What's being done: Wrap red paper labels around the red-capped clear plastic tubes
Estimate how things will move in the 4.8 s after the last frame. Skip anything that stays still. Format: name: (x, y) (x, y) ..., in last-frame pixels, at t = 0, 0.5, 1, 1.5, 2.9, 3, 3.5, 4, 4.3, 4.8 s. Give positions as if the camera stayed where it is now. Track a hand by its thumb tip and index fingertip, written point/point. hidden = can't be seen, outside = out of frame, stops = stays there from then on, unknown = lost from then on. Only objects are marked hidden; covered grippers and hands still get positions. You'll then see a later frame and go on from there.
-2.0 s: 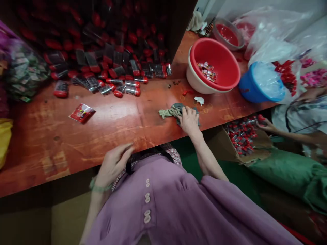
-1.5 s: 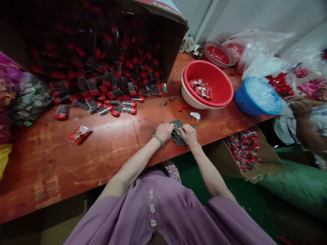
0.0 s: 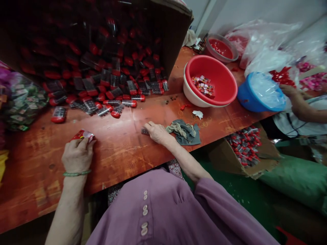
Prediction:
red-capped clear tube: (146, 131) (142, 140) (146, 132) (139, 136) (126, 160) (123, 159) (117, 159) (114, 165) (106, 173) outside
red paper label: hidden hidden hidden (96, 148) (116, 165) (115, 162) (103, 159) (106, 163) (103, 173) outside
left hand: (93, 141)/(92, 139) (100, 147)/(93, 141) (93, 142)/(94, 147) (96, 149)/(99, 151) (124, 162)/(125, 160) (123, 160)/(124, 159) (110, 159)/(115, 158) (114, 166)/(119, 162) (103, 175)/(115, 168) (47, 238)/(28, 239)
right hand: (146, 129)/(144, 129) (140, 146)/(140, 137) (147, 132)/(142, 127) (141, 139)/(139, 135) (127, 163)/(121, 163) (124, 162)/(120, 162) (115, 165)/(117, 156) (120, 168)/(118, 160) (111, 178)/(116, 172) (108, 150)/(101, 148)

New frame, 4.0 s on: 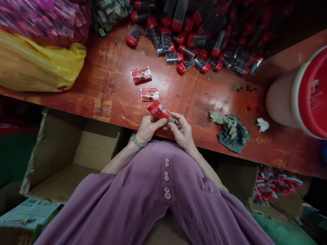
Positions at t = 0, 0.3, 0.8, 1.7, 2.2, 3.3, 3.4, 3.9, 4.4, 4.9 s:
red-capped clear tube: (166, 118) (158, 120) (88, 137) hidden hidden (101, 128) stops
red-capped clear tube: (187, 52) (187, 52) (187, 52) (189, 53) (189, 80) (170, 125) (170, 124) (162, 109) (161, 113) (150, 113)
red paper label: (158, 112) (153, 118) (85, 134) hidden hidden hidden hidden hidden hidden hidden
red paper label: (149, 94) (149, 94) (149, 94) (155, 92) (158, 94) (163, 126) (163, 125) (153, 103) (151, 105) (144, 106)
left hand: (166, 118)/(167, 118) (158, 120)/(162, 120) (94, 135)/(83, 127) (160, 99)/(160, 101) (160, 96)/(160, 97) (168, 126)/(168, 127) (169, 125)/(168, 126) (161, 110)/(162, 110) (157, 107)/(160, 109) (147, 107)/(154, 109)
right hand: (169, 123)/(168, 115) (158, 127)/(161, 125) (156, 101)/(151, 95) (187, 54)/(185, 51) (190, 81)/(187, 69) (171, 127)/(162, 122) (171, 126)/(161, 122) (165, 115)/(161, 105) (163, 119)/(160, 106) (152, 123)/(153, 113)

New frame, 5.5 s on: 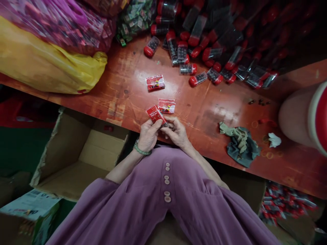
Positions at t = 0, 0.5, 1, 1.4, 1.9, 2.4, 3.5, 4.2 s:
red-capped clear tube: (161, 120) (157, 117) (149, 121) (84, 140) (94, 133) stops
red-capped clear tube: (198, 79) (198, 79) (198, 79) (198, 79) (198, 79) (193, 82) (176, 135) (186, 98)
red paper label: (155, 115) (153, 115) (147, 119) (84, 138) (94, 133) stops
red paper label: (167, 105) (167, 105) (167, 105) (166, 105) (169, 106) (167, 106) (168, 136) (181, 95)
left hand: (163, 119)/(163, 119) (154, 121)/(158, 126) unknown
right hand: (160, 129)/(161, 119) (154, 126)/(157, 121) (144, 134)/(148, 126) (169, 115)/(166, 108) (176, 108)/(171, 106) (189, 86)/(187, 80) (175, 135)/(168, 132) (191, 100)/(187, 96)

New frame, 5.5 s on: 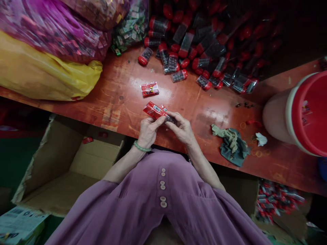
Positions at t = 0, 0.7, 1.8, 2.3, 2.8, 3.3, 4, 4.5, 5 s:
red-capped clear tube: (166, 116) (149, 120) (131, 125) (132, 126) (131, 134) hidden hidden hidden hidden
red-capped clear tube: (179, 76) (179, 76) (179, 76) (179, 76) (179, 76) (179, 76) (178, 77) (188, 89) (182, 130)
red paper label: (154, 111) (138, 112) (122, 118) (123, 117) (127, 129) hidden hidden hidden hidden
red paper label: (163, 109) (163, 109) (163, 109) (163, 109) (163, 109) (162, 112) (164, 115) (161, 117) (164, 132)
left hand: (166, 115)/(163, 116) (148, 119)/(149, 119) (129, 120)/(133, 119) (130, 120)/(135, 121) (137, 134)/(138, 133) unknown
right hand: (165, 123)/(163, 111) (149, 125)/(148, 112) (134, 128)/(137, 119) (137, 130)/(134, 120) (133, 141)/(135, 134) (164, 120)/(163, 118) (177, 78)/(175, 78) (184, 92)/(183, 80) (182, 135)/(184, 129)

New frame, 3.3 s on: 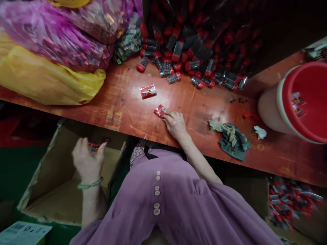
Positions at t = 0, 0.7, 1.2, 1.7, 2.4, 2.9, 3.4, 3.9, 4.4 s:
red-capped clear tube: (174, 78) (173, 79) (182, 88) (179, 124) (170, 133) (170, 131) (162, 133) (165, 135) (169, 135)
red paper label: (161, 112) (162, 113) (159, 115) (162, 127) (159, 134) (157, 129) (152, 129) (159, 131) (163, 131)
right hand: (163, 119)/(162, 117) (172, 80)/(170, 80) (179, 91)/(178, 81) (179, 128)/(180, 122) (169, 136)/(169, 132) (165, 134)/(165, 129) (158, 135)/(159, 130) (163, 137)/(163, 130) (162, 136)/(166, 133)

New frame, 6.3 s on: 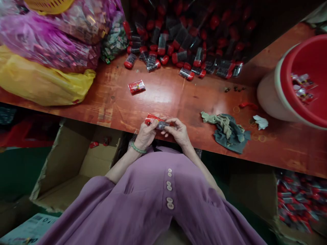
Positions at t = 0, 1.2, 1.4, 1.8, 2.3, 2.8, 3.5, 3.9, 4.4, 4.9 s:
red-capped clear tube: (187, 74) (187, 74) (187, 74) (186, 71) (182, 88) (135, 83) (166, 105) (193, 113) (182, 125) (177, 127)
stack of red paper labels: (136, 87) (136, 87) (137, 86) (138, 88) (136, 88) (134, 90) (165, 114) (167, 110) stops
red paper label: hidden hidden hidden hidden hidden hidden hidden (167, 114) (165, 125) (163, 130)
left hand: (159, 119)/(160, 118) (106, 111)/(97, 100) (137, 92)/(136, 83) (135, 90)/(140, 90) (137, 90)/(139, 95) (137, 92)/(139, 94) (166, 116)/(166, 120) (168, 119)/(170, 120) (169, 125)/(169, 126) (169, 132)/(169, 133)
right hand: (164, 127)/(166, 122) (181, 110)/(181, 107) (177, 102)/(177, 101) (184, 74)/(184, 68) (182, 93)/(177, 86) (136, 80)/(136, 83) (163, 105)/(163, 108) (195, 109)/(191, 107) (179, 126)/(180, 124) (174, 128)/(175, 126)

